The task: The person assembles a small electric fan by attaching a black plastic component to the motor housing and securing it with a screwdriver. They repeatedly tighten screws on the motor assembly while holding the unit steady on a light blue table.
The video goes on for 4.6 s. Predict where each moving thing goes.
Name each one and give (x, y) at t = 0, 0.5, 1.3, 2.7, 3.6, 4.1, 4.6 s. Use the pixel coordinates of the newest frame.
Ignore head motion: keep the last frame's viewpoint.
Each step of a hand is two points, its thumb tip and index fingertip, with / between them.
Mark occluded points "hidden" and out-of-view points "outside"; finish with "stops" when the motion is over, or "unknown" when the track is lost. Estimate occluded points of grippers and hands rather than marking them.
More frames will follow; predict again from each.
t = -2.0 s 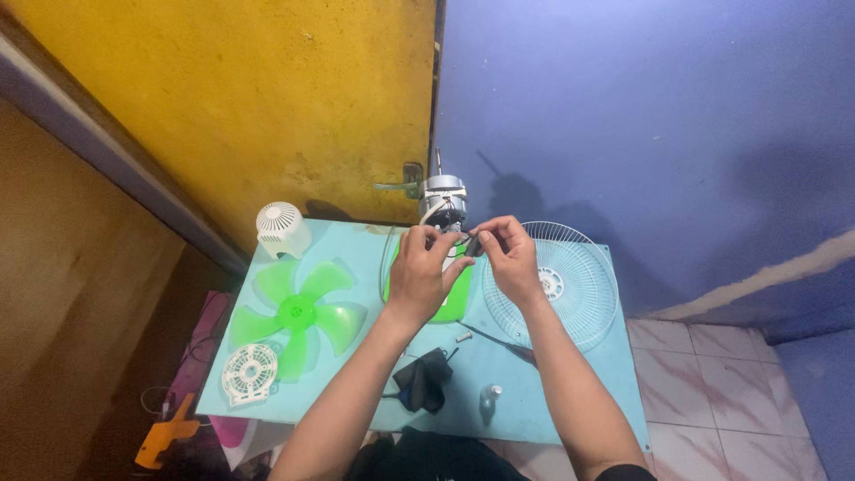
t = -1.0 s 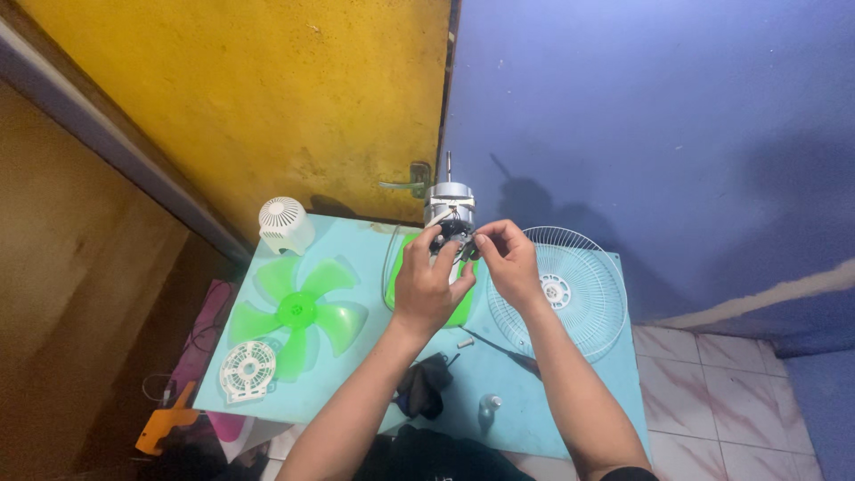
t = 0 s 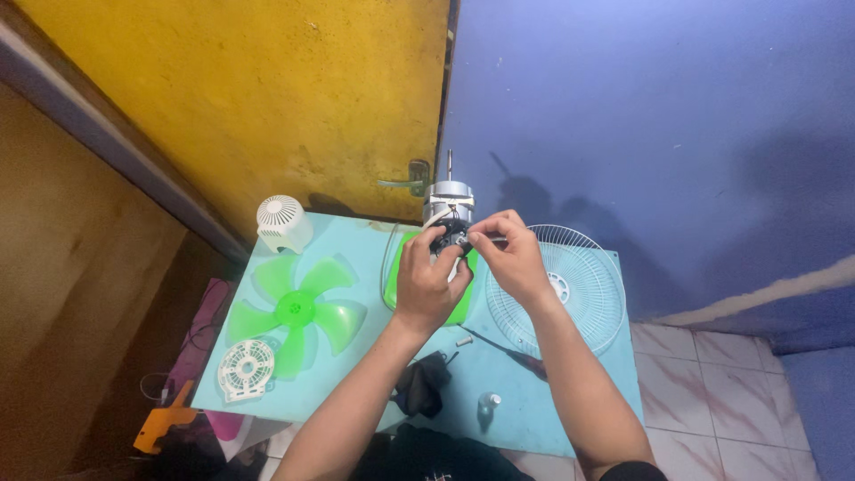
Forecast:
red-handled screwdriver: (512, 354) (512, 354) (512, 354) (512, 354) (511, 352) (538, 335) (595, 231)
right hand: (472, 236)/(471, 233) (466, 238)/(466, 239) (465, 238)/(471, 235) (462, 239)/(456, 234) (537, 365)/(535, 359) (545, 337)/(550, 320) (646, 219)/(650, 198)

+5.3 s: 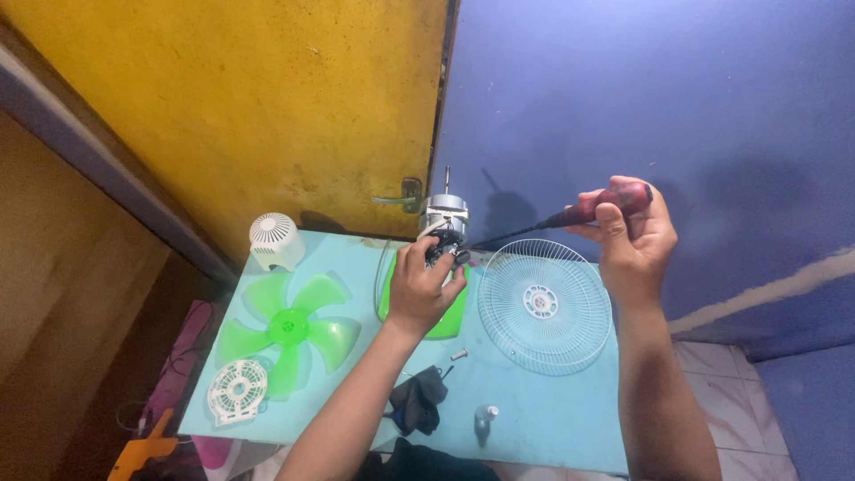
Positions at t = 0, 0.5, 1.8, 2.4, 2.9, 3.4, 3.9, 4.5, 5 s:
red-handled screwdriver: (568, 216) (564, 214) (548, 200) (541, 197) (493, 189) stops
right hand: (606, 201)/(613, 182) (595, 202)/(610, 170) (570, 182)/(590, 146) (552, 182)/(606, 149) (491, 181)/(528, 134) (493, 193)/(516, 151) (512, 186)/(527, 152) (500, 193)/(524, 151) (493, 186)/(519, 143)

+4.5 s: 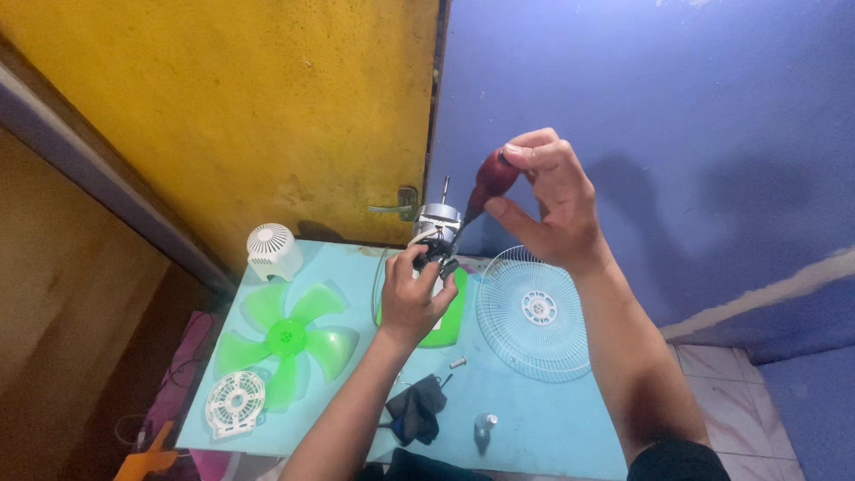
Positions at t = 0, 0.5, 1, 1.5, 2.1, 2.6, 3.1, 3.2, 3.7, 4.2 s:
right hand: (488, 205)/(509, 164) (481, 198)/(505, 156) (495, 207)/(512, 162) (485, 200)/(493, 164) (498, 199)/(502, 165) (480, 197)/(502, 163) (483, 200)/(493, 171) (480, 194)/(502, 163) (493, 192)/(503, 160) (480, 194)/(495, 164)

